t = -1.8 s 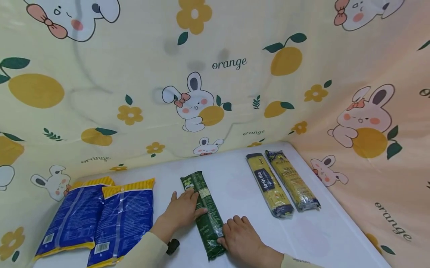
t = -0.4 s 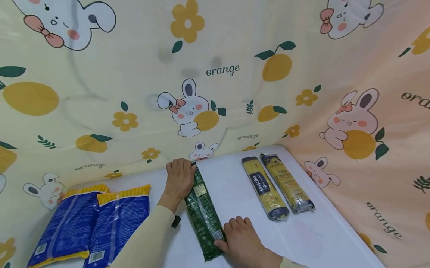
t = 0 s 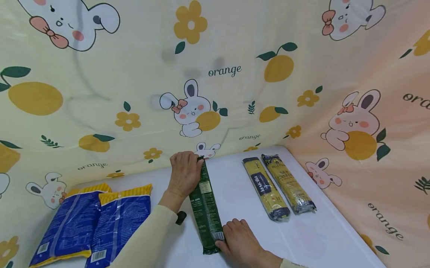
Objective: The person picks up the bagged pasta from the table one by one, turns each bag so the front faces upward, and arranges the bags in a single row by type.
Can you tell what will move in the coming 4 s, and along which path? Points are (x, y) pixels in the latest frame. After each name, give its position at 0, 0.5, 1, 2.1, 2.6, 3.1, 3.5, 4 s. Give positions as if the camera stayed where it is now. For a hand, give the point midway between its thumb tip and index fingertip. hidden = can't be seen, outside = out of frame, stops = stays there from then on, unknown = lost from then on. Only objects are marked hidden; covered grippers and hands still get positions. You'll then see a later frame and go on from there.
green and red Olivoila spaghetti pack: (206, 206) (208, 197) (208, 205) (202, 204) (204, 209) (203, 212) (205, 217) (203, 216)
left hand: (204, 159) (207, 155) (205, 158) (190, 165) (190, 169) (190, 171) (194, 181) (205, 204)
right hand: (224, 239) (225, 234) (222, 236) (216, 231) (219, 233) (221, 234) (222, 234) (209, 233)

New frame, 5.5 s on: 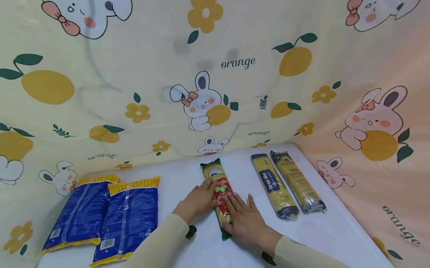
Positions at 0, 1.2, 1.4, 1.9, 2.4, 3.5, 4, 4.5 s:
green and red Olivoila spaghetti pack: (222, 197) (246, 192) stops
blue and yellow orecchiette bag: (129, 220) (129, 220) (129, 220) (130, 219) (133, 217) (189, 206) (190, 209) (191, 212)
left hand: (223, 191) (244, 197) (226, 196) (154, 203) (142, 213) (198, 203) unknown
right hand: (227, 210) (255, 204) unknown

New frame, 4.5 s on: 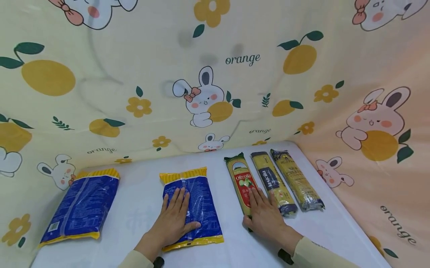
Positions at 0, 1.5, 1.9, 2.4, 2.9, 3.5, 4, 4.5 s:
blue and yellow orecchiette bag: (191, 208) (191, 208) (191, 208) (190, 209) (190, 210) (189, 211) (193, 206) (210, 194)

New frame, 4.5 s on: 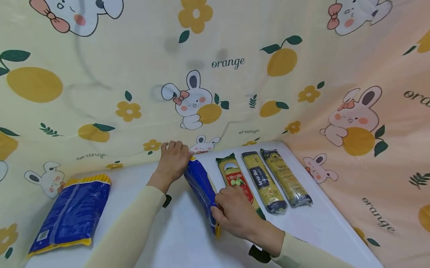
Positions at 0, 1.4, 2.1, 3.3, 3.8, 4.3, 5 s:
blue and yellow orecchiette bag: (202, 194) (190, 200) (182, 207) (179, 210) (181, 214) (203, 196) (202, 201)
left hand: (192, 153) (174, 165) (165, 174) (159, 181) (159, 181) (181, 168) (205, 200)
right hand: (220, 209) (195, 227) (191, 233) (206, 221) (211, 219) (232, 203) (230, 211)

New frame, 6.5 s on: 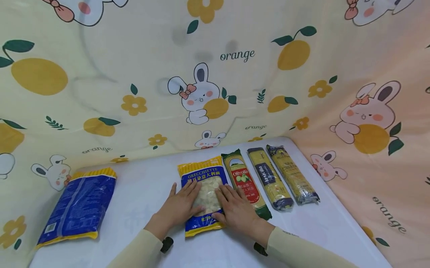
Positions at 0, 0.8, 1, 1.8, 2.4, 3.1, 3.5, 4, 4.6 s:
blue and yellow orecchiette bag: (80, 206) (80, 206) (80, 206) (90, 208) (133, 203) (144, 209) (147, 211) (147, 222) (146, 221)
left hand: (206, 195) (116, 183) (106, 184) (102, 191) (145, 194) (145, 192) (148, 197) (146, 207) (163, 181)

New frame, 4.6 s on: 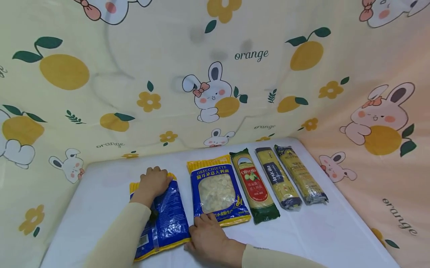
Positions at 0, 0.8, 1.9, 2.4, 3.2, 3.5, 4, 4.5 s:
blue and yellow orecchiette bag: (159, 214) (164, 196) (173, 192) (165, 197) (155, 213) (150, 217) (149, 216) (162, 197)
left hand: (173, 177) (155, 157) (162, 157) (152, 165) (131, 181) (126, 193) (128, 191) (140, 173)
right hand: (193, 241) (195, 212) (191, 209) (171, 228) (192, 222) (187, 228) (179, 224) (193, 211)

